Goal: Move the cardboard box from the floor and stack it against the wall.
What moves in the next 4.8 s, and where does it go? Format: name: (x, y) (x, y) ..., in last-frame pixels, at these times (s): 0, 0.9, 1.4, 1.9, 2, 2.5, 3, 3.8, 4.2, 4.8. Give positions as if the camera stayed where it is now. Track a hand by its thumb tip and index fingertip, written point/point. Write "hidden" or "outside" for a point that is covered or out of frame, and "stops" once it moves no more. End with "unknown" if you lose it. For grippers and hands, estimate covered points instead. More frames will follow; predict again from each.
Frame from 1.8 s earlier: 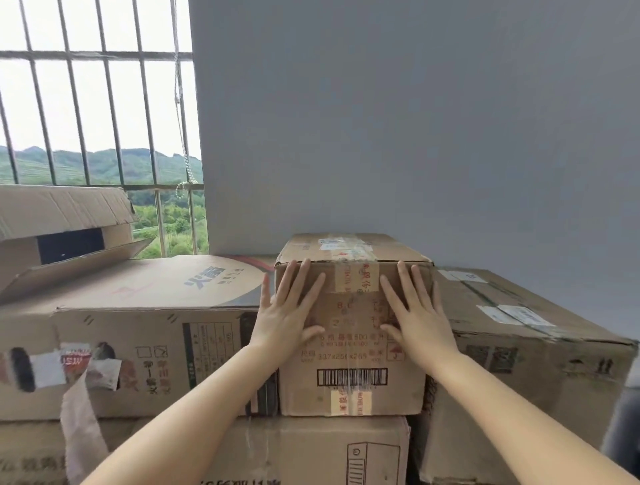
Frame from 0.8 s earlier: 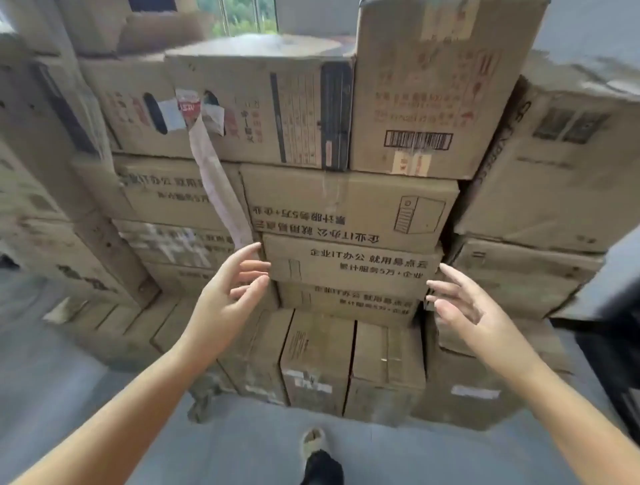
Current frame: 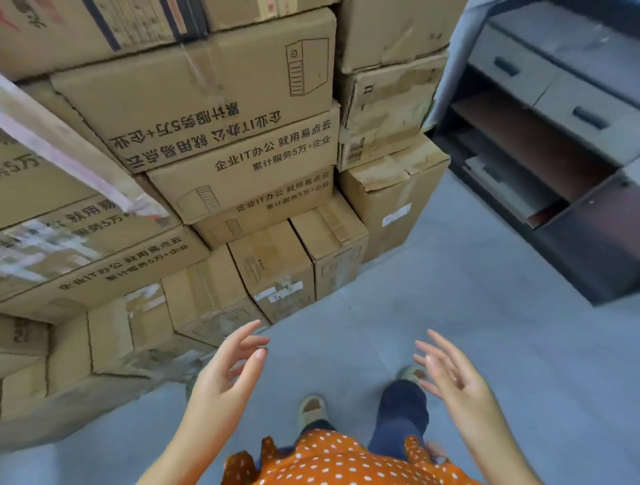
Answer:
left hand: (262, 354)/(266, 323) outside outside unknown
right hand: (427, 360)/(422, 335) outside unknown

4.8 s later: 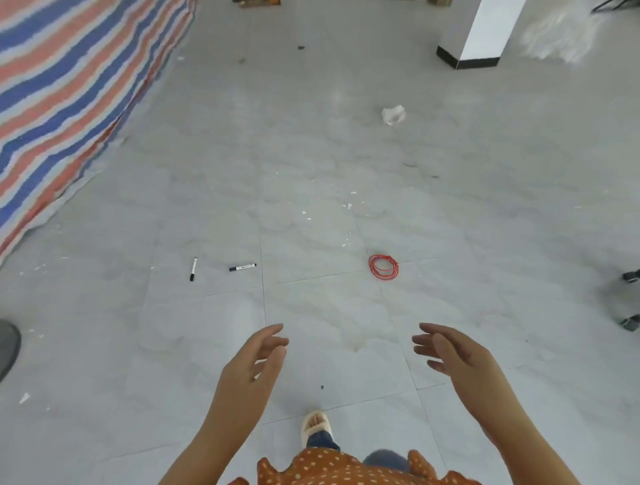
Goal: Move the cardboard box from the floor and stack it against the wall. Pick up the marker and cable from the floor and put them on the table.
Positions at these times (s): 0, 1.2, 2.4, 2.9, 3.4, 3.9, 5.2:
coiled red cable: (383, 267) (383, 267) (304, 213) (256, 232) (240, 237) (241, 237) (284, 168)
white marker with black cap: (243, 267) (243, 267) (243, 267) (246, 266) (197, 256) (199, 261) (234, 174)
white marker with black cap: (193, 269) (193, 269) (193, 269) (193, 269) hidden hidden (239, 174)
left hand: (282, 348)/(287, 328) (332, 226)/(333, 226) (287, 240)/(289, 233) (239, 273)/(240, 268) (198, 264)/(195, 265) (199, 267)/(196, 269) (239, 180)/(239, 182)
right hand: (437, 338)/(419, 330) (367, 229)/(362, 228) (302, 222)/(304, 221) (258, 242)/(259, 240) (242, 246)/(242, 244) (243, 246)/(243, 244) (282, 176)/(282, 176)

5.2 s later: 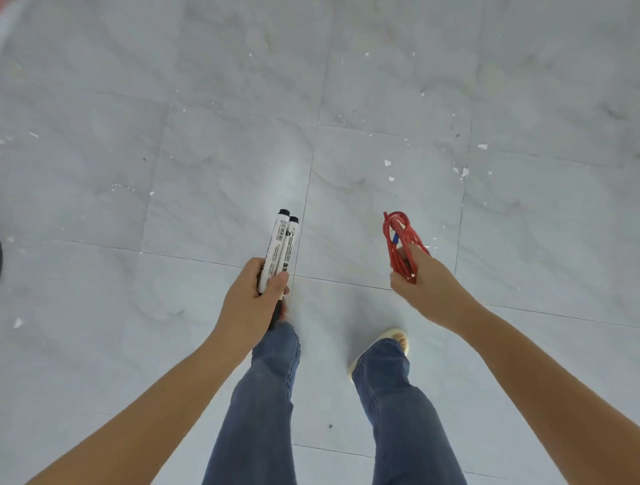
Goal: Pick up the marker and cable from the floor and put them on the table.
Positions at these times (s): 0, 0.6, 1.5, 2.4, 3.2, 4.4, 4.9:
coiled red cable: (403, 243) (121, 225) outside outside hidden hidden hidden
white marker with black cap: (273, 252) outside outside outside hidden hidden hidden
white marker with black cap: (286, 255) outside outside hidden hidden hidden hidden
left hand: (282, 271)/(281, 279) outside outside outside unknown
right hand: (390, 272)/(391, 267) (108, 286)/(104, 275) outside outside unknown

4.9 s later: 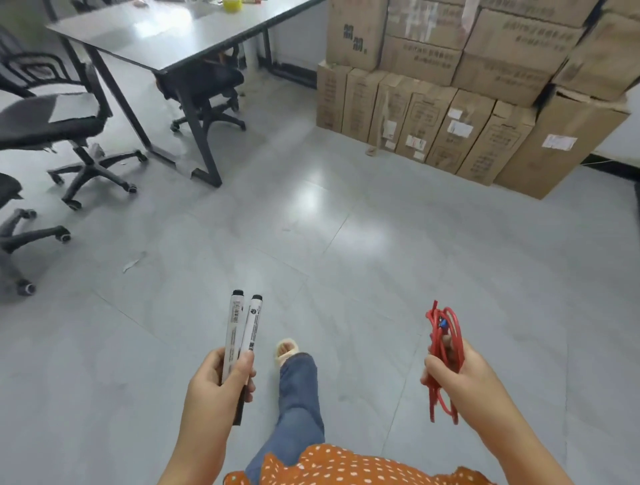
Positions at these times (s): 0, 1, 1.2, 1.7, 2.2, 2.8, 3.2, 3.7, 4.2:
coiled red cable: (444, 352) (352, 68) (346, 53) (312, 13) outside outside outside outside outside
white marker with black cap: (233, 335) (256, 62) (260, 53) (244, 4) outside outside outside (241, 0) (239, 5)
white marker with black cap: (251, 332) (264, 62) (267, 52) (249, 5) outside outside outside outside (241, 6)
left hand: (247, 353)/(249, 356) (264, 68)/(266, 73) (267, 57)/(269, 61) (248, 9)/(250, 11) outside/(260, 1) outside outside (247, 2)/(241, 3) (249, 7)/(237, 7)
right hand: (428, 363)/(427, 360) (346, 77)/(345, 72) (341, 61)/(340, 57) (307, 19)/(306, 16) outside outside outside outside outside

